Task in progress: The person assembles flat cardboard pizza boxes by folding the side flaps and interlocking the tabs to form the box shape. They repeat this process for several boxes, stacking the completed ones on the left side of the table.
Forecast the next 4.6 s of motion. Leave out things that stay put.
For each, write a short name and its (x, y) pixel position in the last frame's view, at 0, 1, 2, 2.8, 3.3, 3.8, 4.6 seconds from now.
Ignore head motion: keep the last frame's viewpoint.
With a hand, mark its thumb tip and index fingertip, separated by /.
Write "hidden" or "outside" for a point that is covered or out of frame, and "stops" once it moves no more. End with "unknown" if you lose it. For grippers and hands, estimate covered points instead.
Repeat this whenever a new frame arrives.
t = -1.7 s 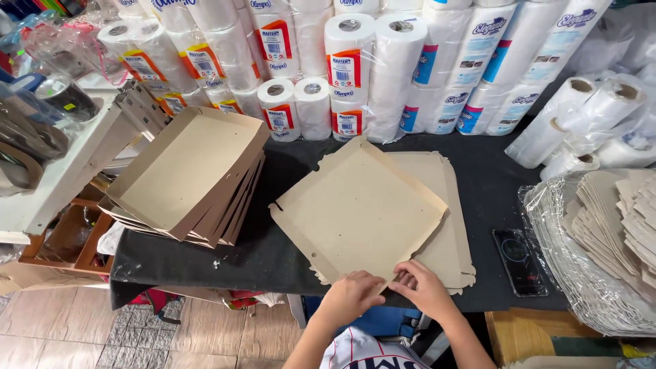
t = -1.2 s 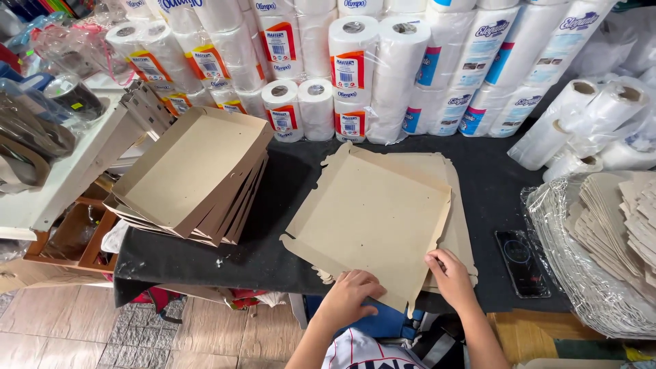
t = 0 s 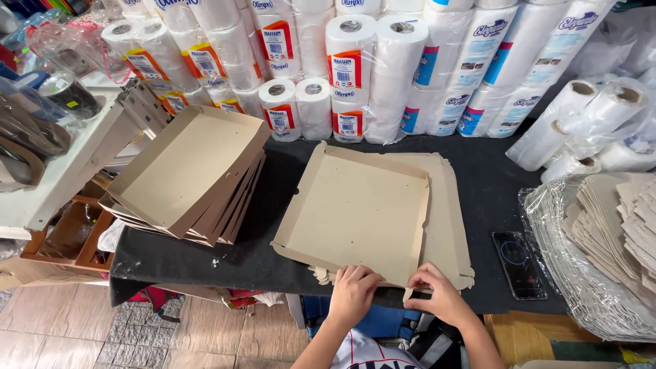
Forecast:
left hand: (377, 281)/(381, 281) (393, 278)/(392, 281) (397, 279)/(392, 283) (386, 275)/(393, 277) stops
right hand: (401, 301)/(409, 292) (402, 281)/(407, 284) (401, 279)/(405, 279) (398, 278)/(398, 273) (396, 279)/(398, 273) (396, 279)/(396, 273) (396, 277)/(397, 280)

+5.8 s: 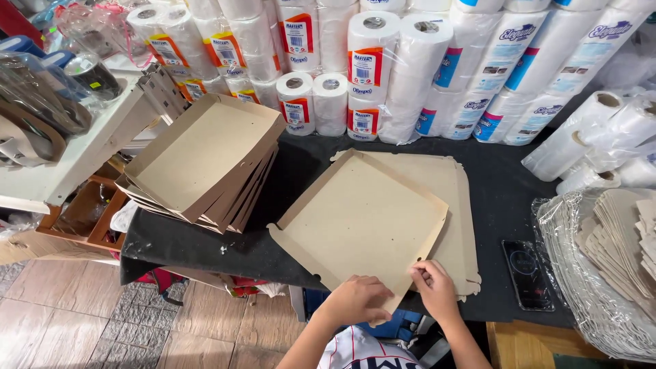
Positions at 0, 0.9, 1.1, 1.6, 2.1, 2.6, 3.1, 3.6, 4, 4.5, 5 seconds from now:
brown cardboard pizza box: (362, 228) (354, 214) (352, 214) (350, 214) (350, 212) (351, 211) (351, 211) (350, 210) (349, 212) (365, 209) (363, 211)
left hand: (391, 319)/(391, 299) (390, 284)/(387, 285) (391, 282)/(391, 283) (390, 281)/(388, 282) (388, 280)/(391, 281) (390, 279)/(391, 279) (388, 280)/(394, 282) (385, 277)/(387, 278) (378, 278)/(381, 276) (349, 267)/(346, 268) (386, 276)/(384, 284)
right hand: (411, 270)/(410, 275) (389, 300)/(398, 290) (396, 285)/(404, 286) (399, 281)/(406, 285) (391, 282)/(395, 276) (394, 279)/(392, 275) (396, 280)/(393, 275) (393, 280)/(393, 277) (399, 276)/(400, 282) (424, 263)/(426, 254) (391, 272)/(389, 278)

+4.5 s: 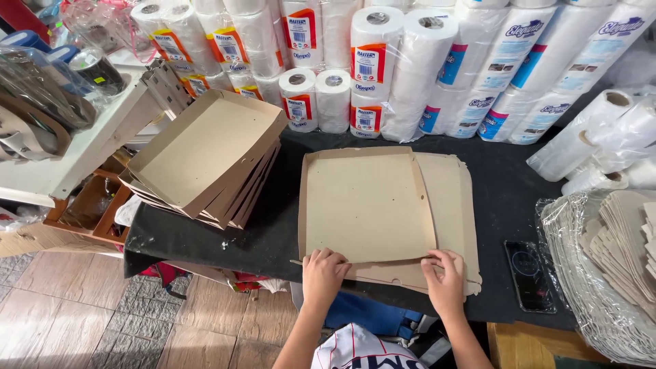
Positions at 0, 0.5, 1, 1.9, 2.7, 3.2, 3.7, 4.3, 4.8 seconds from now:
left hand: (349, 264)/(345, 265) (384, 274)/(383, 282) (366, 304)/(377, 287) (394, 274)/(385, 278) (393, 277)/(389, 279) (393, 276)/(390, 277) (394, 276)/(391, 278) (383, 272)/(387, 273) (317, 245)/(294, 229)
right hand: (424, 262)/(426, 253) (390, 270)/(388, 276) (417, 257)/(416, 265) (395, 289)/(404, 283) (393, 280)/(398, 275) (401, 278)/(402, 271) (393, 278)/(396, 270) (400, 274)/(404, 277) (427, 254)/(436, 240)

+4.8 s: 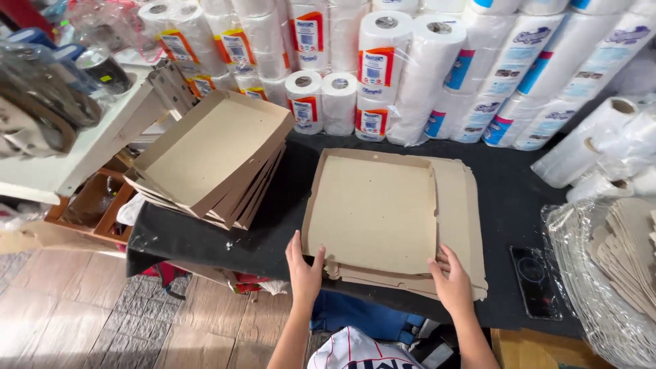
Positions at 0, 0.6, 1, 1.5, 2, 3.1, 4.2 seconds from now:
brown cardboard pizza box: (372, 213) (353, 194) (306, 180) (226, 164) (211, 148) stops
brown cardboard pizza box: (457, 224) (457, 224) (457, 224) (457, 224) (457, 224) (457, 224) (407, 219)
left hand: (321, 248)/(297, 232) (284, 273)/(283, 265) (242, 286)/(240, 285) (199, 266)/(173, 257) (190, 225)/(164, 211) (319, 236)/(307, 218) (348, 255)/(343, 241)
right hand: (430, 259)/(439, 245) (427, 249)/(430, 227) (399, 225)/(403, 206) (334, 152)/(326, 142) (287, 135)/(296, 103) (367, 201)/(368, 183) (466, 260)/(476, 248)

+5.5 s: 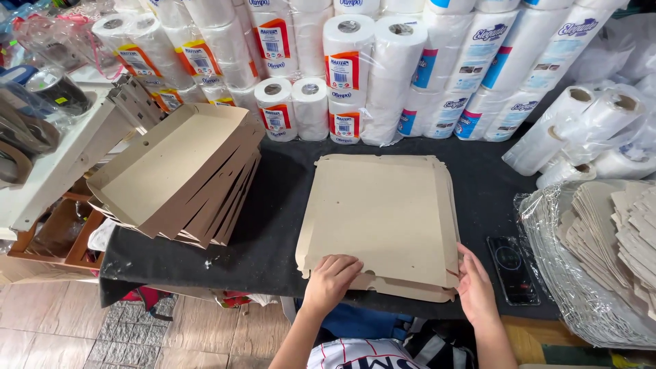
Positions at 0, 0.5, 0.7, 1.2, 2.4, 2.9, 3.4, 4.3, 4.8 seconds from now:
brown cardboard pizza box: (379, 221) (374, 192) (364, 181) (332, 146) (371, 228) (360, 213) (357, 209) stops
left hand: (358, 269)/(360, 265) (323, 245)/(326, 240) (308, 237)/(312, 237) (287, 235)/(292, 234) (371, 326)/(385, 287) (379, 276)/(376, 277) (393, 278)/(386, 278) (379, 275)/(389, 276) (381, 276)/(389, 274)
right hand: (468, 255)/(456, 242) (450, 261)/(436, 255) (443, 262)/(431, 257) (442, 269)/(427, 253) (431, 248)/(425, 228) (408, 281)/(402, 270) (397, 282)/(404, 284) (392, 276)/(403, 283) (388, 276)/(400, 276)

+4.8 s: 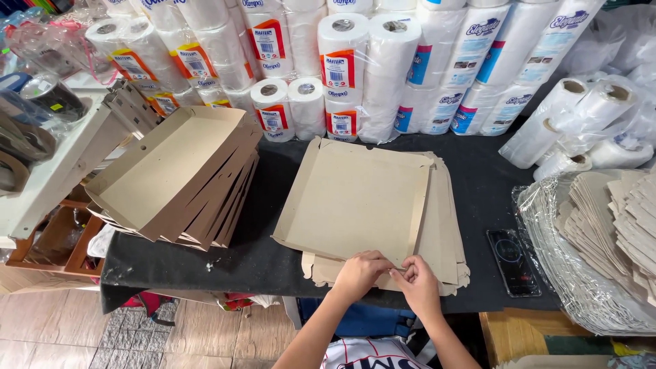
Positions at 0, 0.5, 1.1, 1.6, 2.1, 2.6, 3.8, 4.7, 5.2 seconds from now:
brown cardboard pizza box: (355, 203) (352, 204) (351, 204) (352, 204) (356, 206) (367, 210) (357, 218) (343, 212) (341, 211)
left hand: (384, 272)/(392, 270) (391, 269)/(391, 269) (390, 267)/(392, 267) (392, 270)/(394, 269) (379, 269)/(381, 266) (352, 266)/(350, 268) (384, 295)/(383, 296) (388, 285)/(386, 280) (383, 286)/(384, 279)
right hand: (392, 271)/(403, 271) (400, 270)/(397, 258) (404, 264)/(401, 254) (398, 268)/(400, 265) (409, 265)/(411, 269) (425, 258)/(427, 253) (404, 263)/(401, 248) (394, 281)/(395, 284) (384, 281)/(388, 276)

